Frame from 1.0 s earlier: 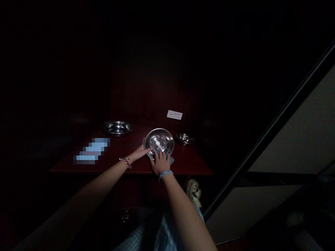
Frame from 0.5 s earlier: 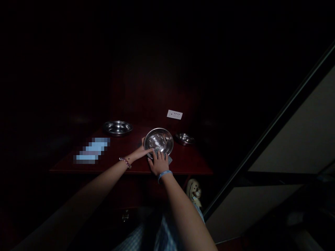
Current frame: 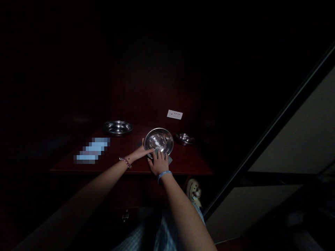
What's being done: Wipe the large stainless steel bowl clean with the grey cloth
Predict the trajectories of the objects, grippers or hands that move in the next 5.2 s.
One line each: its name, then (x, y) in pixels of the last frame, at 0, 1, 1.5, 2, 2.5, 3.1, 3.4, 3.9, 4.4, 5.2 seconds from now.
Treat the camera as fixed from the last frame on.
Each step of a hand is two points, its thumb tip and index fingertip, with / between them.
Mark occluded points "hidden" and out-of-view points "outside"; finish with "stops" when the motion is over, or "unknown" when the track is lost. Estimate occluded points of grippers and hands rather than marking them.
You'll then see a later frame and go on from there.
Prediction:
grey cloth: (160, 156) (158, 157) (158, 155) (163, 157) (168, 156) (172, 152) (170, 153) (170, 153) (169, 153) (167, 154)

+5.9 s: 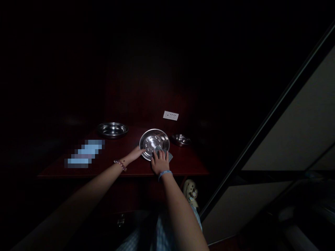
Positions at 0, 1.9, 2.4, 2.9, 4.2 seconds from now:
grey cloth: (163, 155) (163, 155) (152, 157) stops
right hand: (152, 157)/(154, 151) (151, 158)/(153, 152) (138, 163)/(143, 151) (143, 161)/(144, 151) (144, 161)/(144, 152)

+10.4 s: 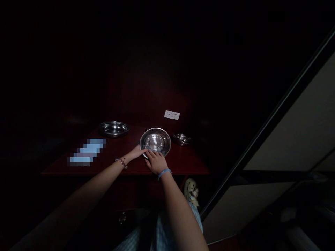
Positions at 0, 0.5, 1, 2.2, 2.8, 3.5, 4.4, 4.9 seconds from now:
grey cloth: (154, 155) (154, 154) (154, 154) (160, 155) (163, 153) (163, 153) (157, 155) (156, 155)
right hand: (145, 159)/(146, 151) (145, 159)/(145, 151) (146, 158)/(146, 152) (148, 156)/(151, 152) (152, 156)/(151, 152) (153, 157)/(153, 152) (144, 158)/(147, 150) (145, 157)/(146, 151)

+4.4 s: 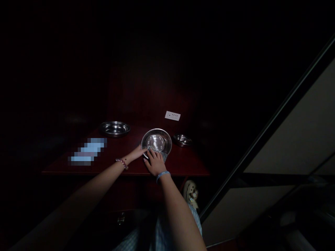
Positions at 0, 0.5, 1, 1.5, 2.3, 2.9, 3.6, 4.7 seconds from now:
grey cloth: (157, 156) (156, 156) (160, 155) (167, 156) (164, 159) (155, 158) (164, 157) (166, 157)
right hand: (144, 159)/(147, 150) (145, 158)/(147, 151) (150, 156)/(150, 154) (155, 155)/(158, 150) (152, 156)/(156, 151) (144, 158)/(146, 151) (151, 156)/(153, 152) (154, 155)/(159, 150)

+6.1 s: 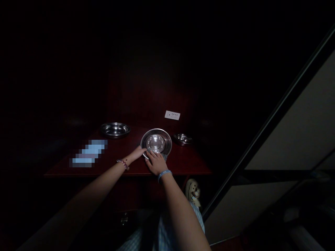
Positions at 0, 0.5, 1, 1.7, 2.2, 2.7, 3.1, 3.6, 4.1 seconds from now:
grey cloth: (155, 156) (157, 155) (166, 156) (167, 156) (166, 156) (154, 159) (153, 159) (151, 157) (152, 153)
right hand: (145, 159)/(146, 152) (147, 158)/(147, 153) (154, 156)/(155, 150) (155, 155)/(158, 149) (154, 156)/(157, 151) (141, 162)/(146, 150) (143, 164)/(146, 151) (142, 163)/(147, 149) (148, 161)/(148, 151)

